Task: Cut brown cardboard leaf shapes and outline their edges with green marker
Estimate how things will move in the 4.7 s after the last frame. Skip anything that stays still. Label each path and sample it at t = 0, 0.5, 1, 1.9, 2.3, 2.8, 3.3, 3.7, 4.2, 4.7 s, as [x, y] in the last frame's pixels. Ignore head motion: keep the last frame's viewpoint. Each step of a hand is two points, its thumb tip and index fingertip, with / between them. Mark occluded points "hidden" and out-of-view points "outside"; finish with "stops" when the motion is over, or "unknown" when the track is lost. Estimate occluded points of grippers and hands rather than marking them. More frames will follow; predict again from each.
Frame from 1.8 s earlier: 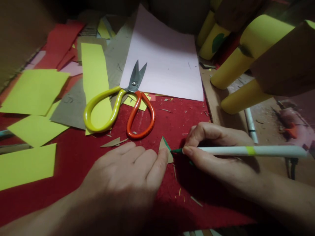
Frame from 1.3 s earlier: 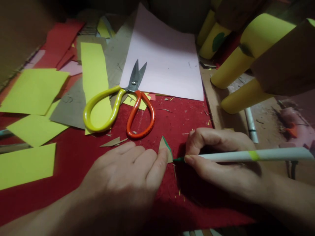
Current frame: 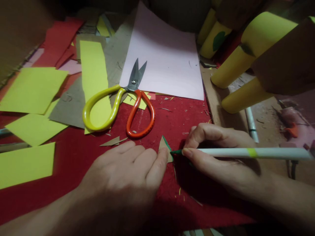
right hand: [184, 150]/[192, 158] [187, 161]/[197, 169] [185, 151]/[191, 159] [185, 148]/[191, 155] [185, 158]/[196, 166] [184, 147]/[191, 154] [184, 148]/[194, 157] [184, 148]/[190, 156] [185, 159]/[196, 167] [183, 145]/[189, 152]

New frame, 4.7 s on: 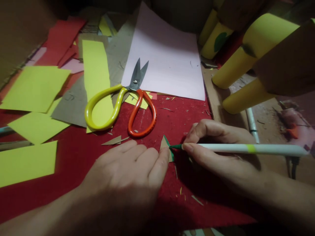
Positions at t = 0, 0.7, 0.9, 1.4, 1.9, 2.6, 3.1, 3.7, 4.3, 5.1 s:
white marker with green tip: [239, 149] [242, 154] [244, 151] [243, 149] [245, 151] [241, 154] [243, 158] [241, 156] [234, 149] [237, 153]
left hand: [156, 169]/[166, 148] [155, 171]/[167, 148] [153, 168]/[165, 149] [155, 171]/[166, 151] [158, 165]/[165, 152] [154, 168]/[165, 151] [159, 171]/[164, 152] [161, 174]/[166, 151] [157, 166]/[165, 151] [159, 167]/[166, 153]
right hand: [184, 145]/[191, 152] [186, 153]/[194, 161] [186, 152]/[198, 161] [186, 149]/[197, 157] [186, 149]/[196, 157] [187, 152]/[194, 161] [187, 160]/[198, 168] [185, 155]/[194, 164] [184, 145]/[190, 152] [186, 150]/[191, 158]

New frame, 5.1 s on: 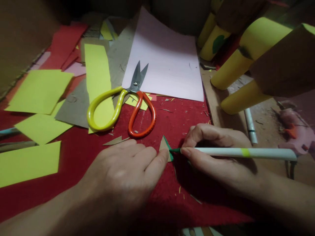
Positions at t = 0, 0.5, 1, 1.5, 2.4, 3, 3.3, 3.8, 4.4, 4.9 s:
white marker with green tip: [233, 152] [232, 151] [232, 147] [223, 146] [222, 147] [229, 149] [227, 148] [231, 150] [225, 145] [216, 144]
right hand: [185, 149]/[189, 157] [184, 147]/[189, 155] [184, 145]/[190, 151] [179, 144]/[184, 147] [179, 144]/[186, 150] [184, 147]/[188, 155] [183, 145]/[189, 152] [184, 148]/[189, 155] [181, 142]/[187, 147] [176, 141]/[180, 143]

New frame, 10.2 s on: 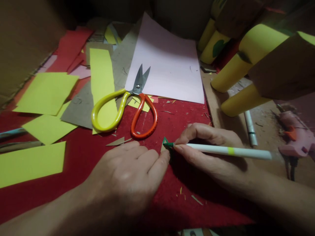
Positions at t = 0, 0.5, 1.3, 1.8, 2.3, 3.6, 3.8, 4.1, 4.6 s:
white marker with green tip: [218, 149] [217, 151] [220, 146] [219, 147] [219, 148] [223, 147] [216, 147] [212, 149] [211, 151]
left hand: [160, 165]/[167, 153] [159, 168]/[167, 153] [158, 168]/[168, 154] [162, 169]/[168, 154] [158, 166]/[167, 153] [154, 191]/[167, 164] [158, 184]/[169, 159] [160, 186]/[167, 161] [157, 187]/[167, 157]
right hand: [176, 147]/[181, 151] [175, 148]/[180, 153] [177, 143]/[183, 148] [177, 143]/[182, 147] [178, 145]/[183, 150] [181, 142]/[188, 148] [178, 145]/[182, 149] [176, 148]/[180, 151] [175, 150]/[179, 154]

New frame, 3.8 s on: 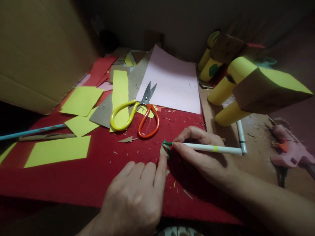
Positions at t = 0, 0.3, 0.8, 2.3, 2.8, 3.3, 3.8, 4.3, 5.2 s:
white marker with green tip: [203, 147] [200, 149] [199, 150] [200, 154] [201, 150] [201, 150] [201, 150] [201, 154] [207, 149]
right hand: [174, 145]/[177, 148] [172, 147]/[175, 150] [171, 148]/[174, 152] [170, 153]/[174, 158] [172, 147]/[174, 150] [173, 147]/[175, 150] [172, 147]/[175, 151] [171, 153]/[174, 158] [175, 147]/[179, 150]

